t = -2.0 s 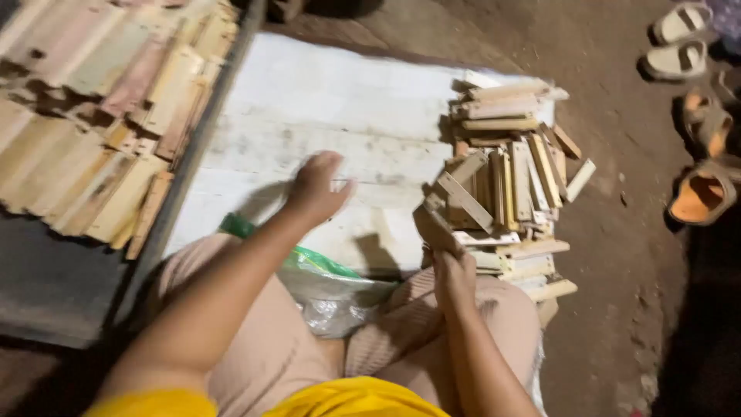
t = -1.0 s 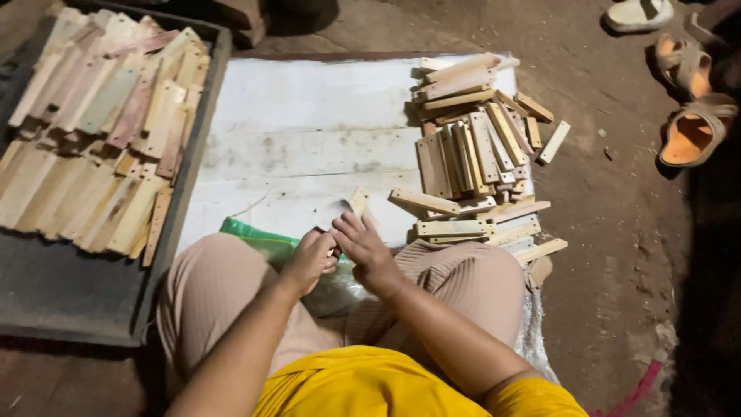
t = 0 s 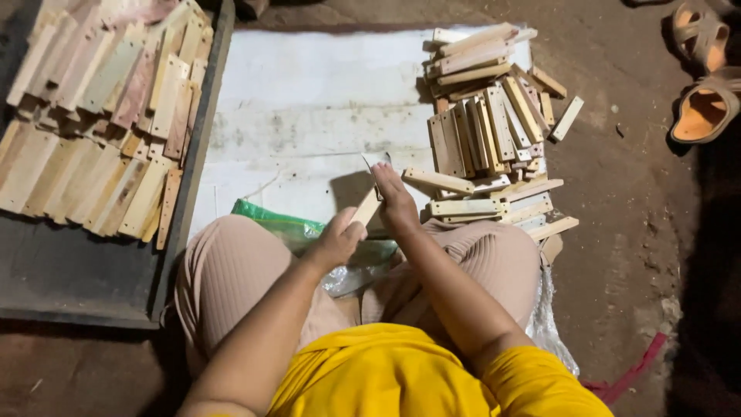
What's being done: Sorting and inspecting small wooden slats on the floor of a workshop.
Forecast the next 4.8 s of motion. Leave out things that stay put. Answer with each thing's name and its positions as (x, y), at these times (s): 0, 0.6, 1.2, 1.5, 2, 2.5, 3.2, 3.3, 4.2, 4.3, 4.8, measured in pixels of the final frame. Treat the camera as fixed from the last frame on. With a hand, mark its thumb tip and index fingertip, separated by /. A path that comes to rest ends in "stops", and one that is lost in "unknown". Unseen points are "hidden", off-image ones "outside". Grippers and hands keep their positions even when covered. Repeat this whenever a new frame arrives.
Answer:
brown sandpaper piece: (376, 169) (416, 157) (380, 190) (396, 166) (402, 169) (366, 184) (369, 173) (371, 175) (364, 193) (372, 173) (377, 183)
pale wooden slat with holes: (366, 208) (364, 189) (356, 219) (367, 208) (372, 205) (353, 218) (353, 203) (350, 209) (347, 210) (354, 204) (343, 209)
left hand: (363, 232)/(366, 235) (348, 196)/(357, 214) (358, 203)/(366, 212) (367, 205)/(371, 218) (364, 208)/(376, 211) (352, 199)/(364, 202) (352, 213)/(357, 213) (352, 211)/(361, 207) (340, 199)/(347, 214) (346, 201)/(353, 217) (337, 197)/(326, 217)
right hand: (391, 194)/(374, 167) (415, 179)/(426, 154) (364, 206)/(363, 205) (389, 169)/(385, 188) (406, 159)/(398, 175) (365, 197)/(360, 194) (389, 187)/(369, 165) (371, 187)/(362, 175) (372, 213)/(346, 196) (387, 188)/(370, 168) (379, 191)/(367, 175)

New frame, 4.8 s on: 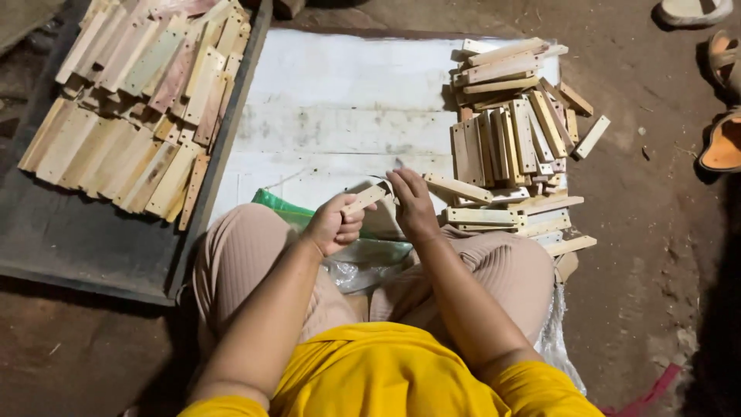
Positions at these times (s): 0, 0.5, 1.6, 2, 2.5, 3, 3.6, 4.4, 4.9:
brown sandpaper piece: (395, 180) (386, 203) (386, 182) (406, 166) (396, 175) (398, 171) (390, 181) (407, 173) (402, 163)
pale wooden slat with holes: (364, 200) (359, 170) (366, 205) (377, 196) (370, 202) (374, 202) (366, 206) (376, 200) (377, 200)
left hand: (356, 189)/(344, 208) (363, 182)/(365, 188) (368, 210)/(368, 217) (360, 191)/(375, 192) (367, 200)/(373, 214) (369, 202)/(375, 211) (371, 209)/(371, 222) (366, 200)/(385, 208) (369, 198)/(374, 207)
right hand: (397, 188)/(386, 171) (403, 183)/(396, 203) (396, 220)/(373, 190) (415, 190)/(406, 161) (404, 192)/(385, 171) (397, 199)/(386, 179) (383, 188)/(374, 178) (407, 180)/(396, 166) (406, 200)/(400, 158)

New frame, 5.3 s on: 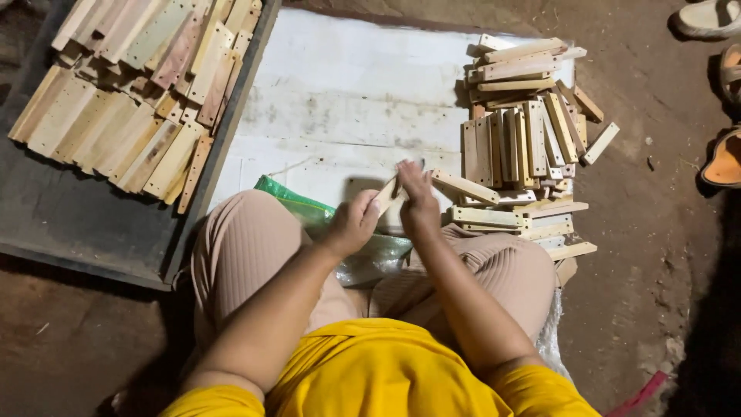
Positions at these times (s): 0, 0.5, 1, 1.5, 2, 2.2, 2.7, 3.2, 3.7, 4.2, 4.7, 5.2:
brown sandpaper piece: (409, 171) (317, 128) (256, 150) (438, 194) (496, 171) (497, 167) (416, 175) (398, 187) (380, 193) (413, 176) (443, 166) (410, 180)
pale wooden slat with holes: (383, 198) (262, 167) (186, 173) (160, 144) stops
tan wooden slat with holes: (464, 188) (464, 188) (464, 188) (464, 188) (463, 194) (438, 164) (394, 216) (379, 216) (394, 190) (387, 210) (403, 208) (388, 216)
left hand: (377, 202)/(381, 199) (247, 190)/(249, 180) (201, 187)/(133, 180) (192, 157)/(162, 139) (444, 209)/(453, 185) (423, 185)/(417, 186) (381, 243)/(397, 223) (370, 229)/(382, 215) (369, 224)/(379, 210) (377, 221)/(390, 209) (386, 212)/(391, 210) (383, 205)/(388, 211)
right hand: (415, 200)/(396, 166) (332, 147)/(297, 112) (271, 170)/(253, 153) (440, 214)/(434, 203) (492, 178)/(497, 173) (499, 176)/(513, 164) (418, 202)/(407, 166) (402, 222)/(382, 194) (397, 225)/(371, 206) (416, 203)/(397, 173) (441, 182)/(451, 153) (406, 198)/(396, 165)

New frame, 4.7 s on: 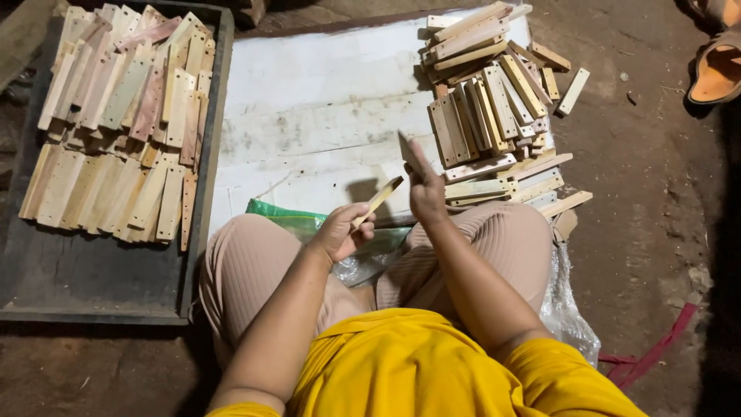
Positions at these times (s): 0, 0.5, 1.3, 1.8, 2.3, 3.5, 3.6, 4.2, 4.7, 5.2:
brown sandpaper piece: (411, 154) (385, 174) (377, 183) (393, 178) (390, 189) (380, 191) (378, 193) (410, 187) (379, 175) (368, 189)
tan wooden slat with holes: (376, 202) (364, 212) (360, 220) (370, 205) (367, 211) (360, 217) (360, 216) (343, 195) (358, 204) (351, 209)
left hand: (366, 209)/(371, 206) (361, 203)/(367, 207) (362, 206)/(371, 209) (365, 212)/(373, 206) (365, 230)/(372, 221) (362, 223)/(359, 220) (359, 221)/(356, 223) (341, 192)/(343, 191) (356, 217)/(367, 201) (353, 218)/(364, 209)
right hand: (413, 170)/(415, 141) (386, 193)/(368, 164) (371, 215)/(364, 168) (394, 185)/(382, 177) (398, 201)/(371, 165) (372, 219)/(349, 186) (381, 217)/(356, 191) (405, 184)/(401, 176) (389, 195)/(370, 168) (382, 214)/(359, 188)

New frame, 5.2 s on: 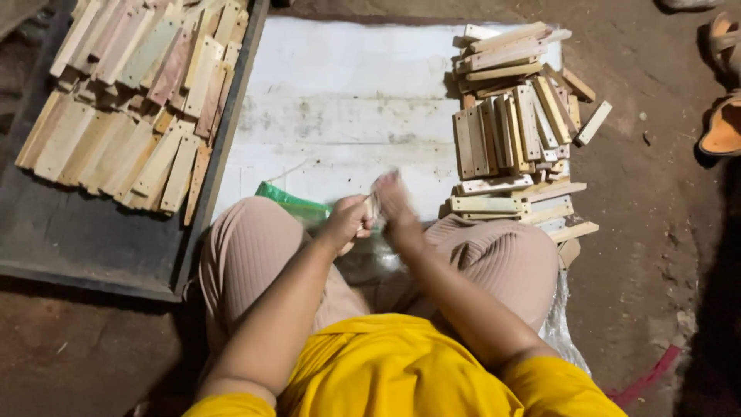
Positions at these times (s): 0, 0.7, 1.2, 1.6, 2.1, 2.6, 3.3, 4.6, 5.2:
brown sandpaper piece: (386, 188) (405, 174) (391, 195) (388, 194) (416, 168) (402, 176) (399, 181) (383, 193) (211, 149)
tan wooden slat with holes: (369, 206) (386, 207) (375, 202) (367, 213) (388, 203) (375, 203) (378, 210) (370, 198) (169, 194)
left hand: (370, 215)/(381, 207) (383, 206)/(391, 201) (356, 184)/(371, 202) (372, 219)/(360, 186) (380, 211)/(384, 214) (371, 209)/(377, 215) (378, 222)/(382, 213) (367, 216)/(369, 208) (171, 216)/(161, 211)
right hand: (395, 215)/(378, 186) (411, 193)/(404, 164) (396, 230)/(367, 196) (401, 226)/(381, 201) (424, 197)/(403, 174) (410, 204)/(393, 175) (406, 199)/(387, 175) (392, 233)/(364, 193) (238, 168)/(212, 150)

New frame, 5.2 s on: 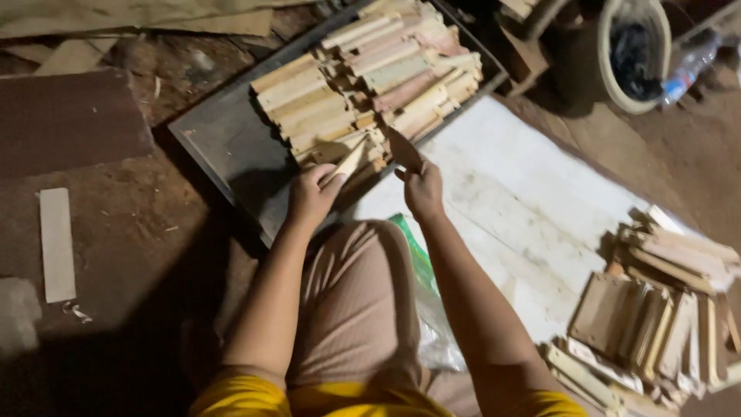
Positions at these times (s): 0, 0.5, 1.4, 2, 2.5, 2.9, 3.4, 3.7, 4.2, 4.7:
brown sandpaper piece: (403, 149) (393, 171) (630, 399) (608, 354) (577, 297) (593, 293) (653, 325) (630, 299) (526, 274) (518, 269)
tan wooden slat with holes: (350, 162) (347, 134) stops
pale greenish wooden slat with holes: (582, 378) (582, 378) (582, 378) (569, 337) (539, 290) (582, 288) (603, 277) (523, 282) (499, 286) (502, 287)
olive wooden slat: hidden hidden (579, 369) (591, 355) (611, 324) (728, 346) outside stops
pinkish-brown wooden slat with holes: hidden hidden (576, 281) (576, 281) (607, 263) (575, 252) (591, 230) stops
left hand: (342, 180)/(336, 170) (308, 137)/(282, 120) (543, 356)/(573, 327) (525, 338)/(539, 313) (494, 300)/(496, 276) (562, 302)/(544, 275) (573, 288)/(556, 278) (494, 290)/(500, 273) (494, 263)/(497, 276) (496, 251)/(500, 273)
right hand: (411, 175)/(403, 151) (399, 186)/(388, 158) (628, 391)/(625, 387) (590, 338)/(587, 346) (562, 294)/(558, 299) (578, 296)/(574, 298) (650, 327)/(641, 329) (615, 311)/(646, 290) (522, 289)/(531, 263) (501, 275)/(529, 255)

